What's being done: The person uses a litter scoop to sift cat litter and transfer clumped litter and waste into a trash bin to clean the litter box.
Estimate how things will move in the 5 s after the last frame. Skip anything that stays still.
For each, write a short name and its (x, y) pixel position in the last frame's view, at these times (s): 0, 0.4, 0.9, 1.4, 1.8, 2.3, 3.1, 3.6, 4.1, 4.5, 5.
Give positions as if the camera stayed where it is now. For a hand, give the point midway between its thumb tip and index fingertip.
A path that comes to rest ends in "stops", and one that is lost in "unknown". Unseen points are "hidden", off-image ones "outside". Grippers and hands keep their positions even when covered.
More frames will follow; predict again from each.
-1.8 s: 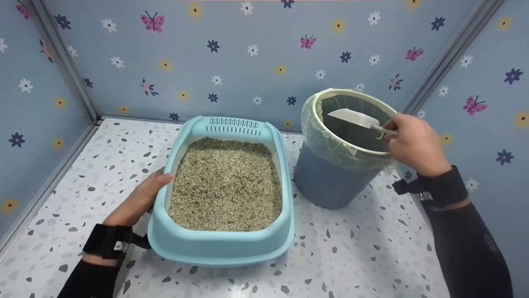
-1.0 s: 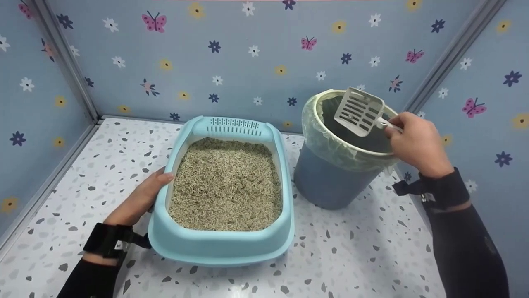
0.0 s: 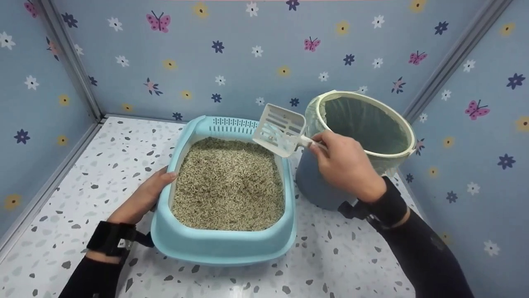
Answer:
beige slotted litter scoop: (290, 136) (263, 156) (251, 164) (239, 160) (236, 162) (236, 169) (244, 186) stops
left hand: (171, 164) (171, 164) (171, 164) (169, 164) (170, 164) (171, 164) (171, 164) (171, 166) (167, 182) (166, 183) (159, 184)
right hand: (305, 141) (275, 154) (260, 161) (250, 159) (247, 161) (246, 168) (279, 151) (285, 167) (283, 169) (283, 173) (283, 174)

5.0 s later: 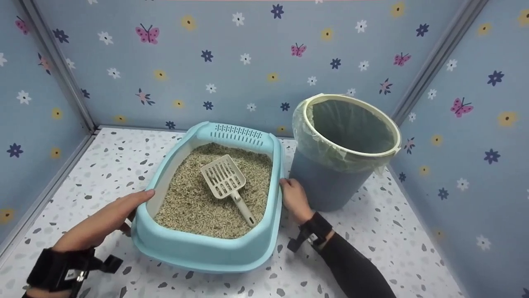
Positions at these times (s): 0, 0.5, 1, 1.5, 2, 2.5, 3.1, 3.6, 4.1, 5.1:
light blue litter box: (214, 195) (212, 196) (210, 198) (205, 198) (203, 198) (201, 195) (200, 195) (203, 192) (204, 190) (205, 183)
left hand: (151, 192) (149, 202) (139, 191) (126, 179) (118, 190) (117, 175) (118, 186) (124, 177) (122, 181) (125, 178)
right hand: (275, 177) (276, 174) (278, 177) (276, 182) (278, 179) (274, 194) (283, 189) (288, 191) (289, 195) (291, 200)

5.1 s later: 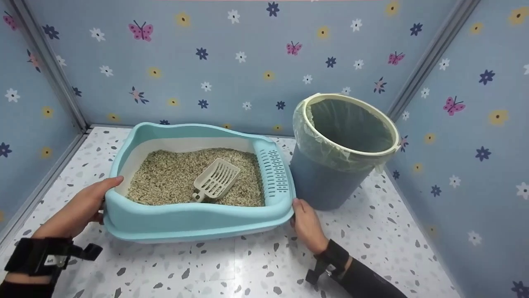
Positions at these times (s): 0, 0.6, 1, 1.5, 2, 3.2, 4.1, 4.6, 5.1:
left hand: (120, 178) (117, 191) (114, 181) (120, 192) (115, 180) (128, 180) (145, 177) (156, 178) (158, 168)
right hand: (287, 199) (286, 188) (282, 200) (282, 184) (279, 191) (283, 179) (286, 184) (286, 184) (287, 193)

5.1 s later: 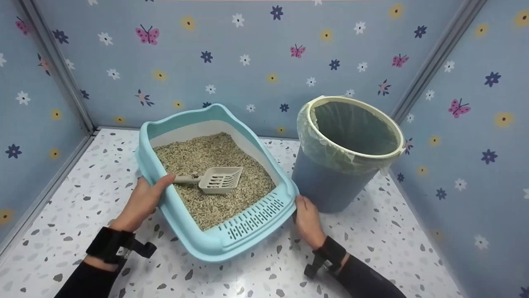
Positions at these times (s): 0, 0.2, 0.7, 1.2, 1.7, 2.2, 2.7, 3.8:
left hand: (163, 169) (163, 174) (166, 176) (164, 175) (165, 171) (164, 185) (165, 181) unknown
right hand: (290, 195) (291, 193) (289, 195) (284, 187) (282, 198) (278, 186) (278, 194) unknown

